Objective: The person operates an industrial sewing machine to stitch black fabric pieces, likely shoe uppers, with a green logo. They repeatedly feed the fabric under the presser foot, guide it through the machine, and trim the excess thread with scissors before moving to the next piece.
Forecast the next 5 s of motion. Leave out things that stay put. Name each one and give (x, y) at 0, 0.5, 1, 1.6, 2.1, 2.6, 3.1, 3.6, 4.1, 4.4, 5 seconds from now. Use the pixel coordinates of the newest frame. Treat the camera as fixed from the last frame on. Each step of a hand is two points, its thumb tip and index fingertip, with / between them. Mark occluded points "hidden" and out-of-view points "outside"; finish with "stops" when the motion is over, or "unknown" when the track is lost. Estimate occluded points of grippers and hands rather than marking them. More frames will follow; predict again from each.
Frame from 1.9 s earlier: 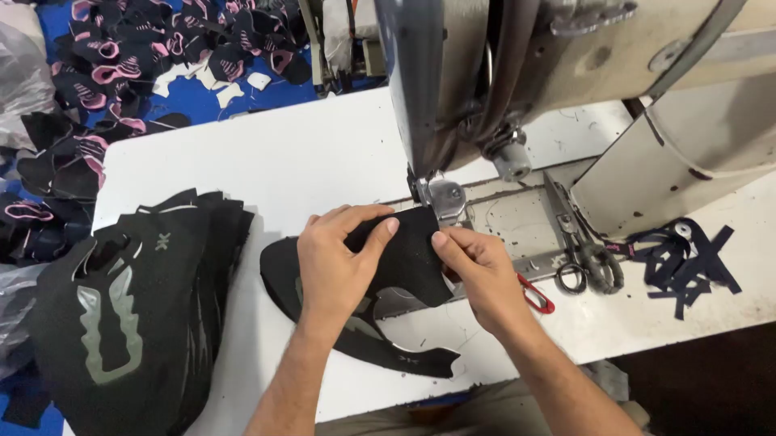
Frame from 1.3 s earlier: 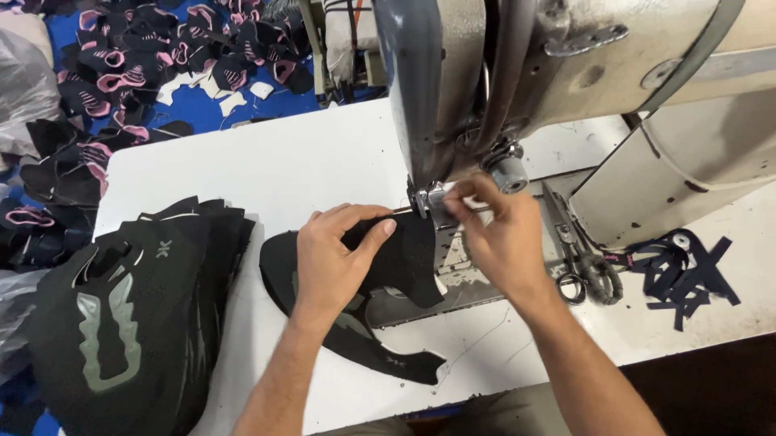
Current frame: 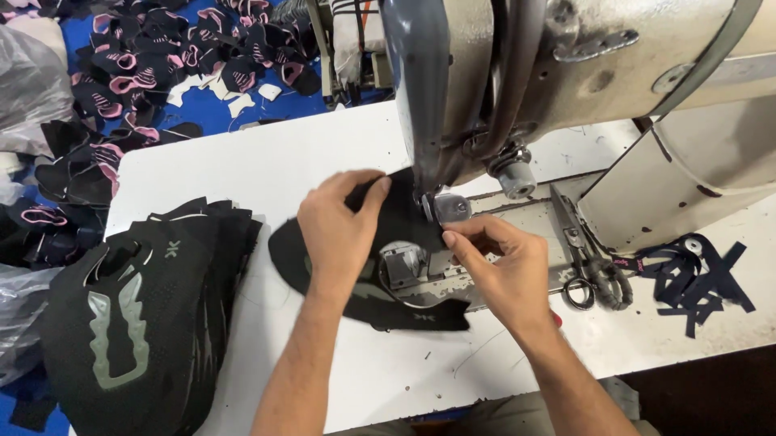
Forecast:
black shoe upper with green logo: (370, 257) (354, 228) (358, 226) (361, 242) (365, 253) (363, 253) (356, 222) (345, 212) (355, 195) stops
black shoe upper with green logo: (121, 325) (121, 325) (121, 325) (121, 325) (121, 325) (121, 325) (121, 325) (121, 325) (121, 325) (107, 326) (381, 356)
left hand: (383, 181)/(380, 177) (400, 154)/(395, 145) (376, 180)/(361, 158) (431, 248)/(421, 231) (424, 227)/(414, 220) (417, 225)/(408, 211) (397, 185)/(396, 177) (390, 169)/(386, 161) (148, 299)/(65, 327) (109, 329)/(28, 376) (345, 344)/(327, 319)
right hand: (450, 237)/(448, 229) (717, 189)/(719, 158) (756, 217)/(754, 205) (449, 280)/(437, 286) (451, 256)/(440, 272) (465, 257)/(463, 241) (440, 260)/(438, 226) (757, 214)/outside (634, 296)/(655, 259) (522, 355)/(510, 337) (463, 298)/(447, 288)

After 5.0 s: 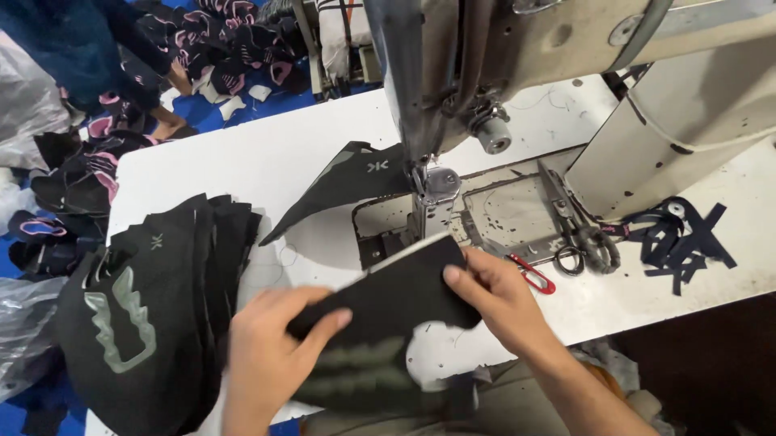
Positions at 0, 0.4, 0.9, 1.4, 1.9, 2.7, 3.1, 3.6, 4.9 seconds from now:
black shoe upper with green logo: (376, 325) (364, 258) (353, 243) (358, 239) (341, 200) (335, 237) (347, 248) (352, 229) (346, 193)
left hand: (341, 317)/(322, 294) (365, 223)/(351, 210) (352, 201)/(344, 193) (352, 198)/(341, 193) (352, 142)/(347, 136) (376, 242)/(365, 223) (413, 250)/(404, 236) (407, 206)/(397, 196) (383, 146)/(385, 143)
right hand: (452, 268)/(437, 261) (433, 212)/(413, 236) (423, 224)/(416, 231) (441, 229)/(438, 219) (428, 210)/(424, 197) unknown

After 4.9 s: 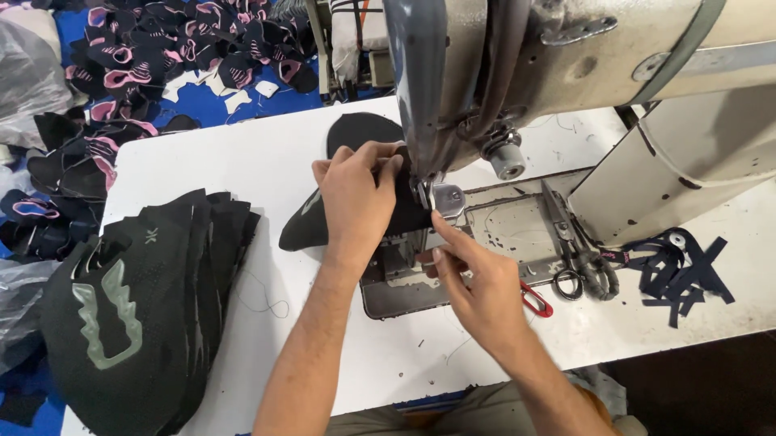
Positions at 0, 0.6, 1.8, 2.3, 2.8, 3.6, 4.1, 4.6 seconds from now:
black shoe upper with green logo: (358, 206) (360, 191) (360, 181) stops
black shoe upper with green logo: (115, 309) (115, 309) (391, 344) (371, 294) (367, 263) (367, 223) (343, 193) (349, 195)
left hand: (397, 158)/(398, 154) (378, 159)/(352, 135) (370, 344)/(346, 288) (401, 246)/(395, 227) (389, 212)/(386, 204) (381, 173)/(377, 167) (396, 139)/(395, 134) (389, 159)/(380, 131)
right hand: (440, 254)/(437, 214) (740, 190)/(767, 175) (465, 302)/(450, 293) (446, 249)/(427, 265) (435, 226)/(426, 255) (447, 222)/(445, 218) (468, 229)/(460, 209) (729, 207)/(749, 191)

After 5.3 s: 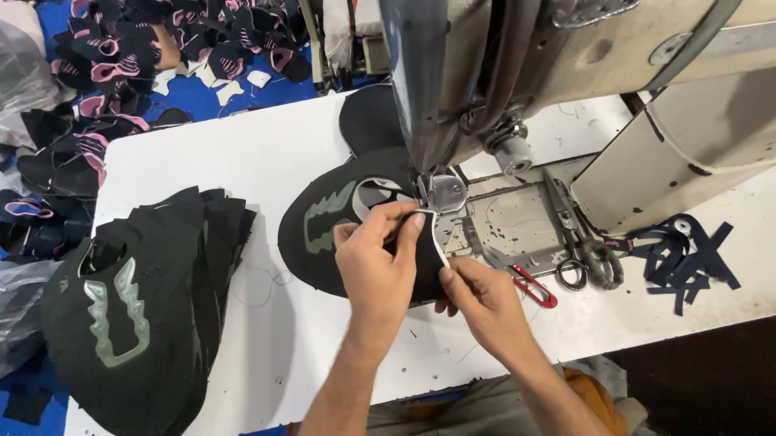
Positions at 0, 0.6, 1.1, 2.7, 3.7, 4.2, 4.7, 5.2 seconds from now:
black shoe upper with green logo: (358, 228) (360, 227) (373, 226) (364, 171) stops
black shoe upper with green logo: (121, 315) (121, 315) (121, 315) (121, 315) (394, 311) (379, 280) (370, 258) (368, 252)
left hand: (421, 216)/(414, 210) (412, 198)/(409, 195) (425, 218)/(417, 205) (237, 251)/(163, 246) (377, 314)/(351, 282) (381, 216)/(375, 213) (376, 202)/(371, 198) (369, 182)/(363, 181)
right hand: (445, 272)/(432, 281) (449, 244)/(437, 262) (466, 248)/(453, 254) (649, 297)/(645, 281) (459, 260)/(443, 266) (448, 226)/(429, 251) (448, 253)/(448, 235) (453, 228)/(450, 222)

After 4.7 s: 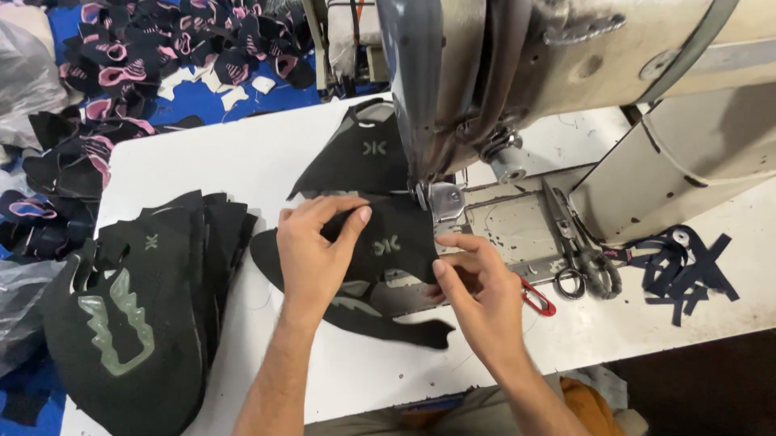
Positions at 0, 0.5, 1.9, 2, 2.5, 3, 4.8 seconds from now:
black shoe upper with green logo: (361, 266) (360, 260) (356, 225) (356, 241) (358, 250) (358, 262) (342, 186)
left hand: (368, 211)/(363, 207) (362, 192)/(356, 190) (414, 280)/(401, 272) (418, 269)/(404, 264) (415, 228)/(404, 219) (411, 237)/(400, 219) (163, 284)/(75, 306)
right hand: (439, 262)/(439, 244) (445, 238)/(442, 231) (454, 311)/(450, 284) (440, 304)/(437, 295) (450, 255)/(440, 280) (454, 258)/(449, 251) unknown

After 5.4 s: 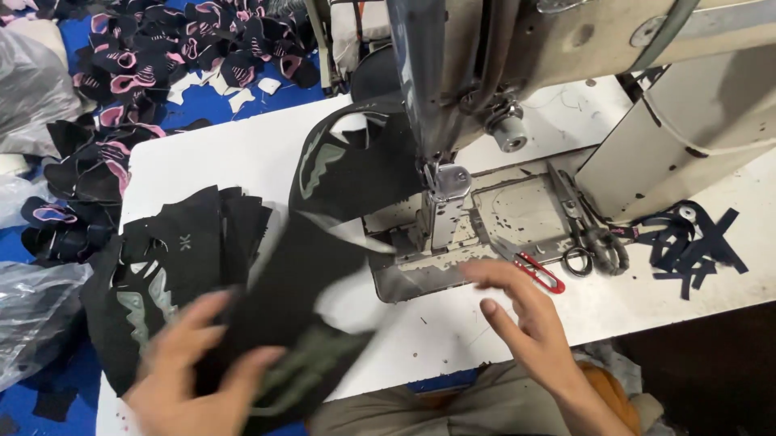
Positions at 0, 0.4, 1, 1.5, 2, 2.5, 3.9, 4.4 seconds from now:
black shoe upper with green logo: (297, 321) (388, 300) (373, 241) (363, 236) (364, 211) (351, 184) (370, 209) (373, 208)
left hand: (265, 343)/(218, 316) (407, 285)/(373, 255) (377, 206)/(357, 189) (371, 192)/(352, 182) (366, 172)/(347, 166) (376, 132)/(363, 122) (418, 194)/(410, 189) (423, 193)/(412, 177)
right hand: (482, 301)/(468, 275) (456, 265)/(442, 264) (439, 205)/(417, 231) (445, 236)/(444, 221) (448, 207)/(446, 201) (505, 205)/(499, 174) (451, 228)/(434, 239) (463, 216)/(452, 219)

